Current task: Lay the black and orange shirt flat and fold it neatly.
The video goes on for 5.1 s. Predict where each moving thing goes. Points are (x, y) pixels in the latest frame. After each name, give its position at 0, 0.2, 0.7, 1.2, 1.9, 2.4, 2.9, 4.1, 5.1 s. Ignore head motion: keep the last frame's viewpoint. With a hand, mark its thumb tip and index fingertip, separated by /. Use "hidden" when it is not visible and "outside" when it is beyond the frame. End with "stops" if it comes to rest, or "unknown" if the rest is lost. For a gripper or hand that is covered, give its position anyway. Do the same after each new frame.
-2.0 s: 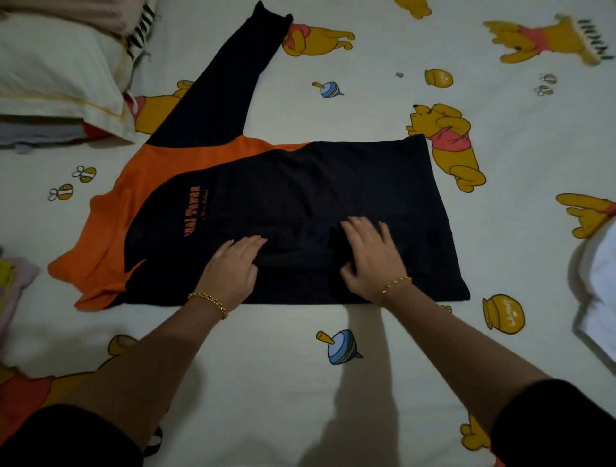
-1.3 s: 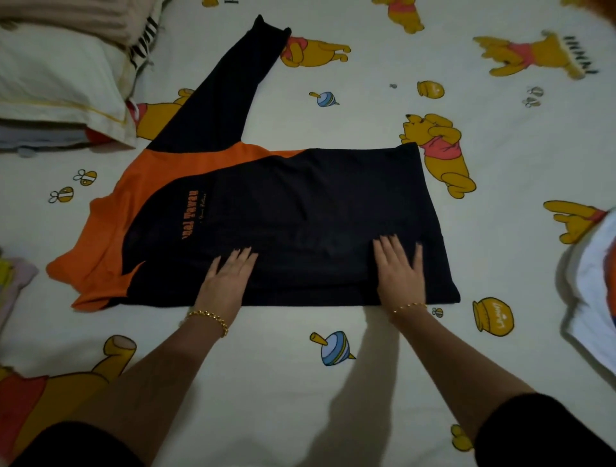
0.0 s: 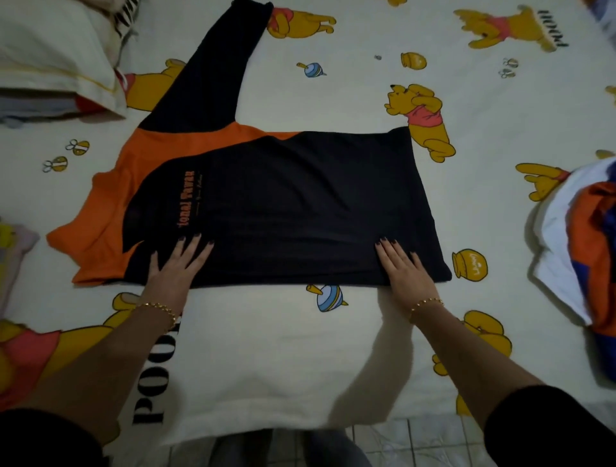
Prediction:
black and orange polo shirt: (269, 207) (267, 246) (253, 258) (240, 246) (233, 243) (248, 251) (277, 247) (259, 279) (268, 279)
left hand: (163, 288)/(201, 239) (149, 344)/(197, 290) (99, 343)/(97, 307) (61, 277)/(26, 273) (58, 274)/(54, 260) (203, 185)/(211, 176) (232, 160)/(232, 158) (234, 301)/(220, 284) (287, 258)/(287, 230)
right hand: (397, 269)/(382, 238) (408, 314)/(390, 278) (304, 292)/(294, 269) (115, 232)/(114, 203) (134, 221)/(120, 204) (339, 173)/(330, 166) (380, 160)/(378, 162) (377, 290)/(388, 276) (357, 254)/(361, 229)

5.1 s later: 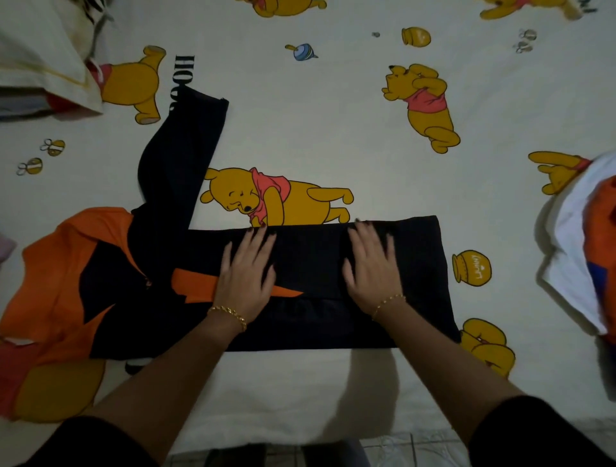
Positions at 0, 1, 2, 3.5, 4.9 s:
black and orange polo shirt: (250, 287) (206, 286) (213, 287) (240, 289) (250, 289)
left hand: (271, 265)/(270, 234) (97, 220)/(98, 210) (177, 232)/(165, 223) (202, 257)/(197, 244) (322, 277)/(328, 272)
right hand: (346, 259)/(353, 231) (166, 189)/(144, 160) (261, 230)/(267, 207) (368, 247)/(377, 237) (409, 257)/(419, 244)

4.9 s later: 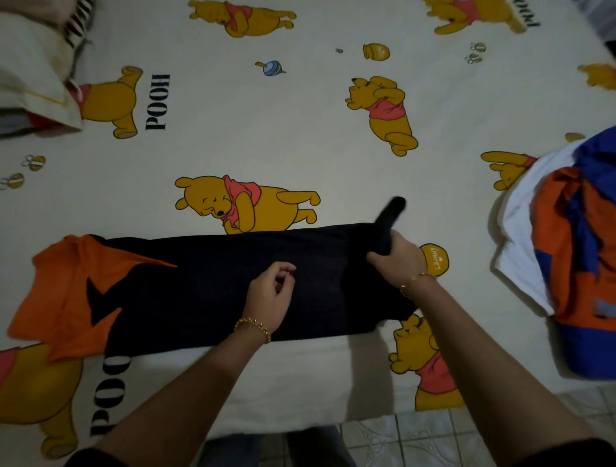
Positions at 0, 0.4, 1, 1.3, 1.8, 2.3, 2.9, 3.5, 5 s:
black and orange polo shirt: (221, 287) (198, 292) (169, 294) (154, 297) (114, 296) (134, 265) (212, 165) (234, 216) (244, 274)
left hand: (288, 273)/(295, 269) (285, 278)/(286, 273) (238, 263)/(247, 267) (207, 276)/(214, 274) (61, 292)/(75, 288) (98, 270)/(101, 270) (151, 225)/(160, 218) (200, 253)/(196, 247) (178, 278)/(189, 293)
right hand: (368, 251)/(378, 239) (340, 255)/(336, 249) (265, 266)/(275, 257) (259, 253)/(247, 252) (145, 277)/(191, 272) (151, 243)/(174, 235) (226, 212)/(212, 192) (284, 242)/(292, 237) (298, 264)/(296, 274)

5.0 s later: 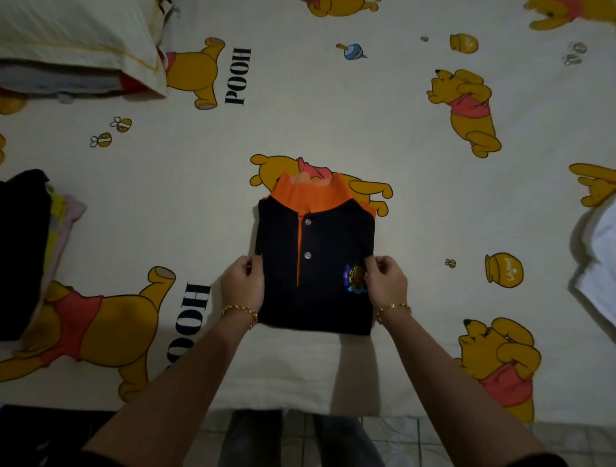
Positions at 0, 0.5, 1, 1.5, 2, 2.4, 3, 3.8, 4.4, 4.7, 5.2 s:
left hand: (255, 253)/(262, 269) (250, 194)/(255, 204) (273, 175)/(279, 167) (286, 163)/(280, 181) (272, 181)/(260, 168) (267, 188)/(261, 190) (264, 194)/(270, 203) (268, 215)/(276, 204) (273, 207)/(280, 200) (281, 217)/(285, 213) (269, 193)/(281, 200)
right hand: (369, 256)/(366, 266) (378, 195)/(373, 202) (350, 171)/(343, 166) (331, 169)/(340, 186) (350, 181)/(353, 177) (369, 189)/(367, 189) (367, 203)/(356, 191) (366, 220)/(365, 218) (359, 216)/(356, 201) (339, 225)/(335, 221) (351, 227)/(351, 211)

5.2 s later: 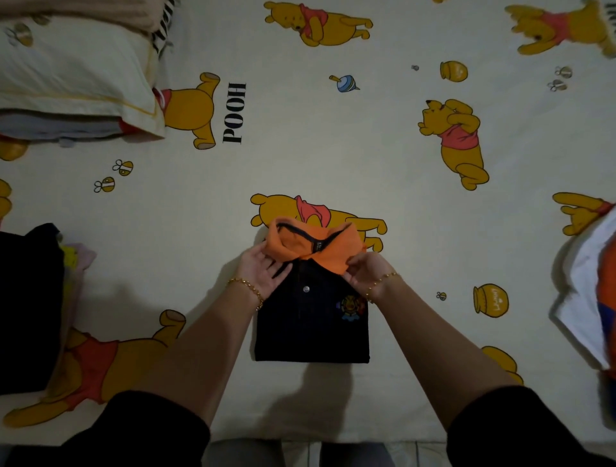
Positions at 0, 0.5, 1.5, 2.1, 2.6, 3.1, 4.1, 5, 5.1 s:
black and orange polo shirt: (313, 294) (313, 291) (311, 284) (312, 304) (312, 312) (299, 316) outside outside outside
left hand: (270, 241)/(281, 243) (285, 226)/(277, 225) (254, 242)/(251, 244) (268, 329)/(265, 349) (269, 304)/(253, 299) (264, 288)/(253, 274) outside outside outside
right hand: (348, 269)/(348, 255) (331, 229)/(347, 231) (368, 246)/(370, 248) (362, 322)/(366, 340) (359, 297)/(370, 296) (330, 278)/(338, 271) outside/(12, 287) (11, 305)/(56, 294) (14, 285)/(60, 283)

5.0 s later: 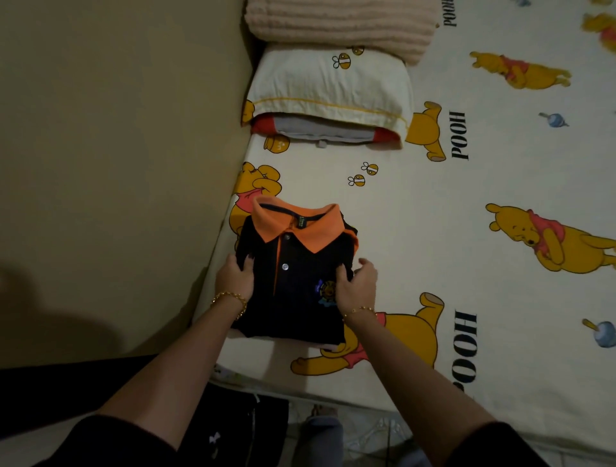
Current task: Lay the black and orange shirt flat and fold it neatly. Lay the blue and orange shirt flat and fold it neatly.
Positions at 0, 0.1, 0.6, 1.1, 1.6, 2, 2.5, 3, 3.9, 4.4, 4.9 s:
black and orange polo shirt: (294, 273) (293, 273) (294, 269) (296, 267) (304, 271) (342, 299) hidden hidden hidden hidden hidden
left hand: (248, 255)/(245, 261) (252, 249)/(247, 255) (254, 237)/(256, 232) (282, 248)/(266, 223) (284, 247)/(269, 222) (453, 283)/(442, 253) outside outside outside outside unknown
right hand: (340, 261)/(356, 260) (350, 245)/(364, 251) (356, 222)/(355, 225) (313, 258)/(341, 236) (332, 258)/(350, 237) (554, 324)/(540, 293) outside outside outside outside unknown

